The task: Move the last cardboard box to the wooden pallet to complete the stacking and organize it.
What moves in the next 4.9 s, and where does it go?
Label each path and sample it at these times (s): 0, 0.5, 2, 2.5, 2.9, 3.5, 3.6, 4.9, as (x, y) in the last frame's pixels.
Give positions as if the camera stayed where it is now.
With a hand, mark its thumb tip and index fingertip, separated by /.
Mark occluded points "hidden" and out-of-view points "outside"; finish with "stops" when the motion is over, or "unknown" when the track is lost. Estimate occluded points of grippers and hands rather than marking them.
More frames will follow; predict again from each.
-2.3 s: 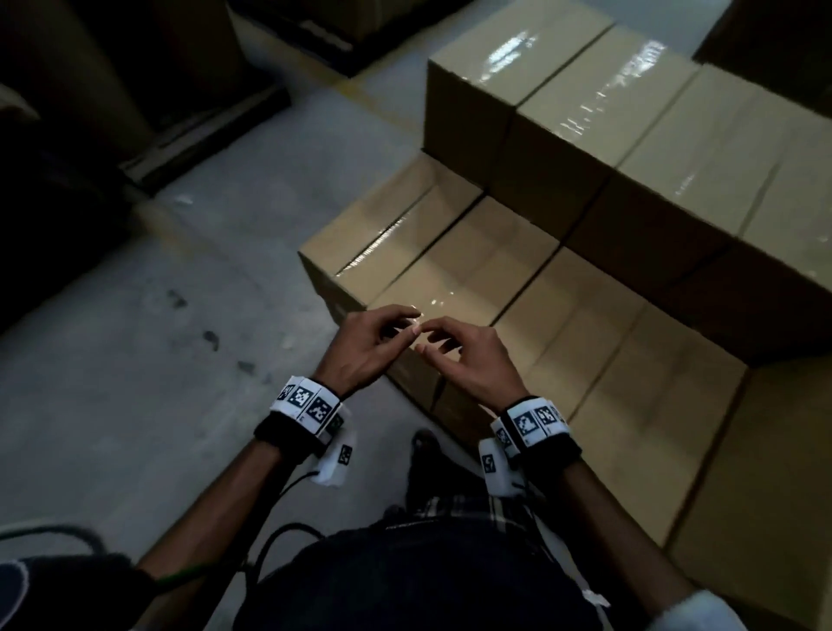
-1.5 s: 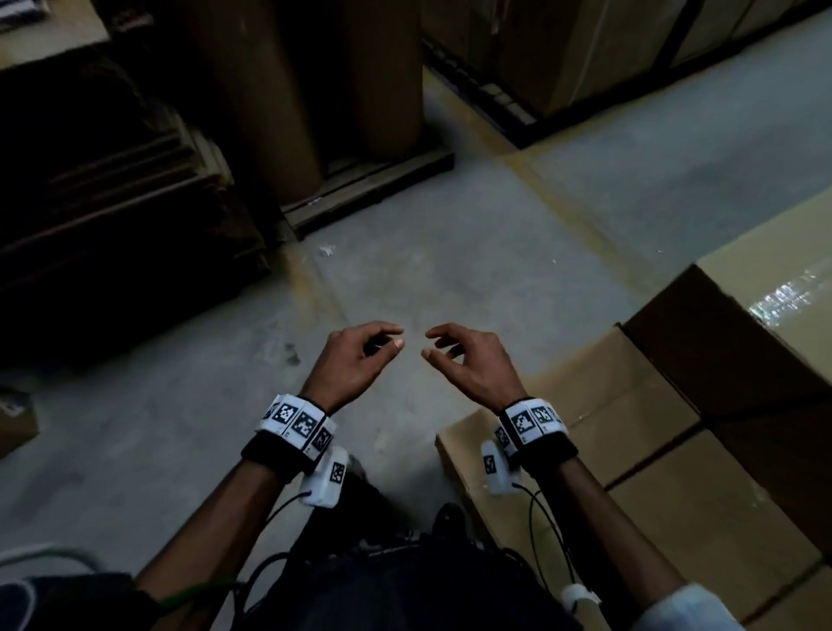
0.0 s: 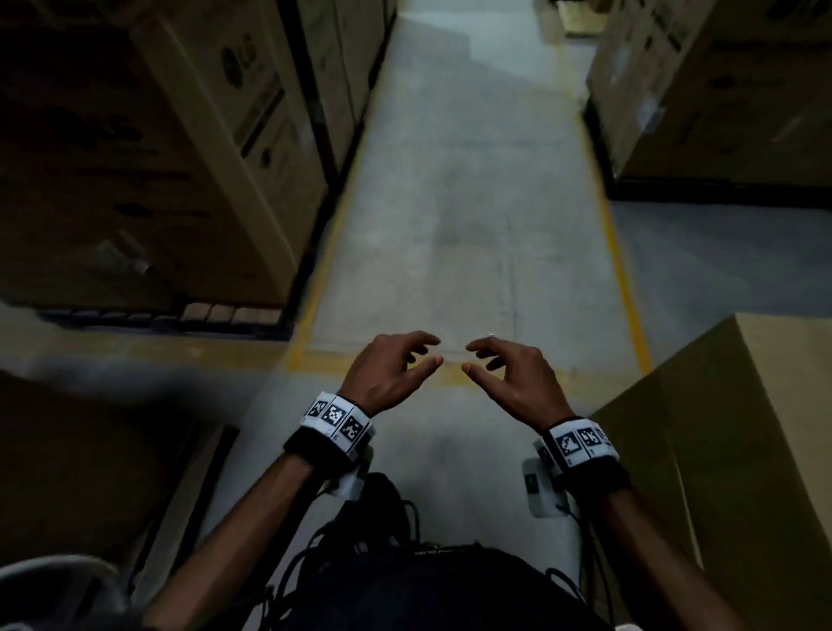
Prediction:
left hand: (443, 355)/(440, 341) (526, 167)/(528, 167) outside outside outside outside outside outside
right hand: (464, 365)/(469, 349) (541, 186)/(548, 185) outside outside outside outside outside outside

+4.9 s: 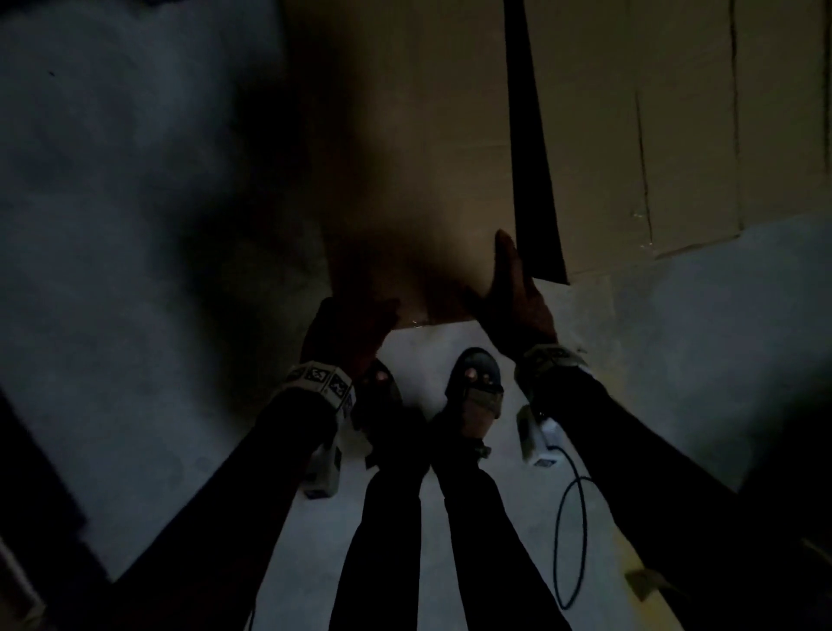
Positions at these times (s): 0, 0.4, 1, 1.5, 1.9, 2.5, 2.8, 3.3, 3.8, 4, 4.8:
cardboard box with clear tape: (410, 143) (428, 102) outside hidden hidden hidden hidden hidden hidden hidden hidden

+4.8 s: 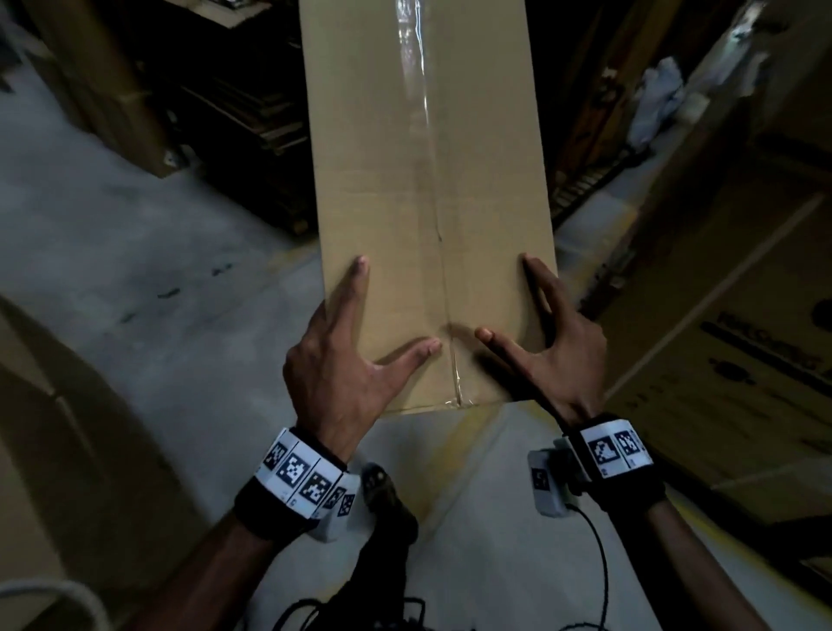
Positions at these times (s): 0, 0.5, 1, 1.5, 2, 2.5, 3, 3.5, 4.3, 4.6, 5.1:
cardboard box with clear tape: (432, 182) (318, 17) outside outside outside outside outside outside outside outside outside
left hand: (439, 345)/(363, 261) (349, 131)/(287, 89) (260, 57)/(198, 30) (184, 24)/(123, 3) outside outside outside outside outside outside outside
right hand: (481, 332)/(532, 254) (374, 119)/(393, 77) (277, 50)/(282, 21) (196, 19)/outside outside outside outside outside outside outside outside

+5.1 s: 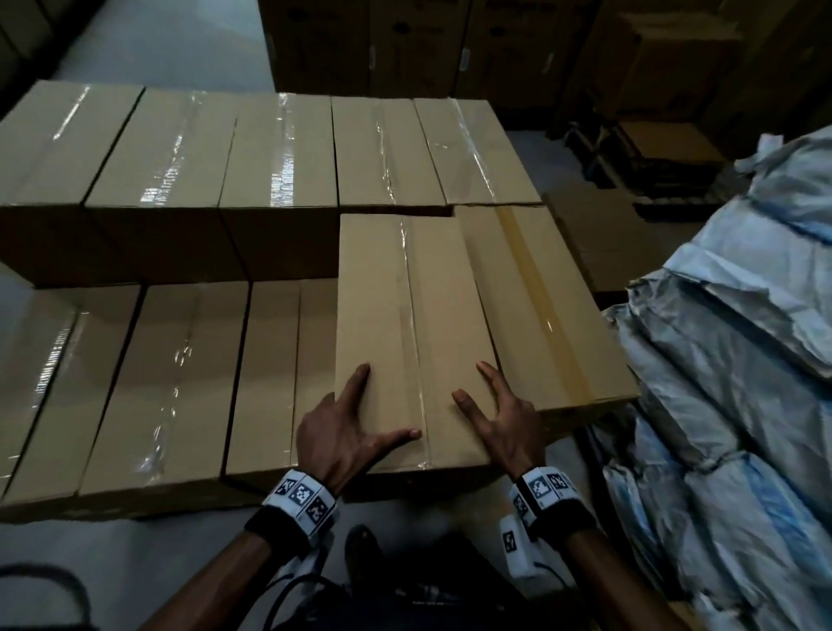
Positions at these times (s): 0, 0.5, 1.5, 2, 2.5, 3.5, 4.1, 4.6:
cardboard box with brown tape: (541, 306) (541, 306) (541, 306) (541, 306) (541, 306) (541, 306) (514, 313) (502, 312)
cardboard box with clear tape: (411, 338) (416, 342) (421, 327) (418, 315) stops
left hand: (419, 429)/(365, 358) (428, 414)/(370, 358) (423, 455)/(388, 369) (419, 434)/(386, 352) (416, 432)/(384, 349) (480, 418)/(462, 349) (560, 424)/(556, 352) (544, 419)/(521, 345)
right hand: (460, 389)/(479, 360) (453, 405)/(476, 369) (502, 439)/(481, 367) (495, 423)/(474, 350) (492, 422)/(471, 346) (511, 378)/(531, 324) (584, 313)/(588, 285) (595, 311)/(571, 292)

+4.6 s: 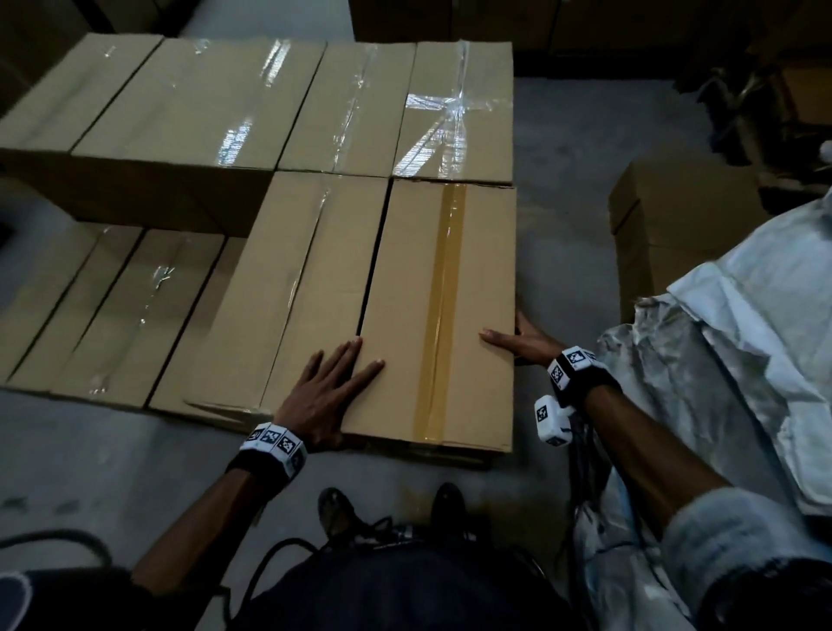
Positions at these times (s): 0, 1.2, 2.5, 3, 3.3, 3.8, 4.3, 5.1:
left hand: (372, 445)/(376, 357) (370, 441)/(374, 360) outside outside outside outside outside outside
right hand: (479, 335)/(500, 303) (473, 333)/(494, 314) outside outside outside outside outside outside

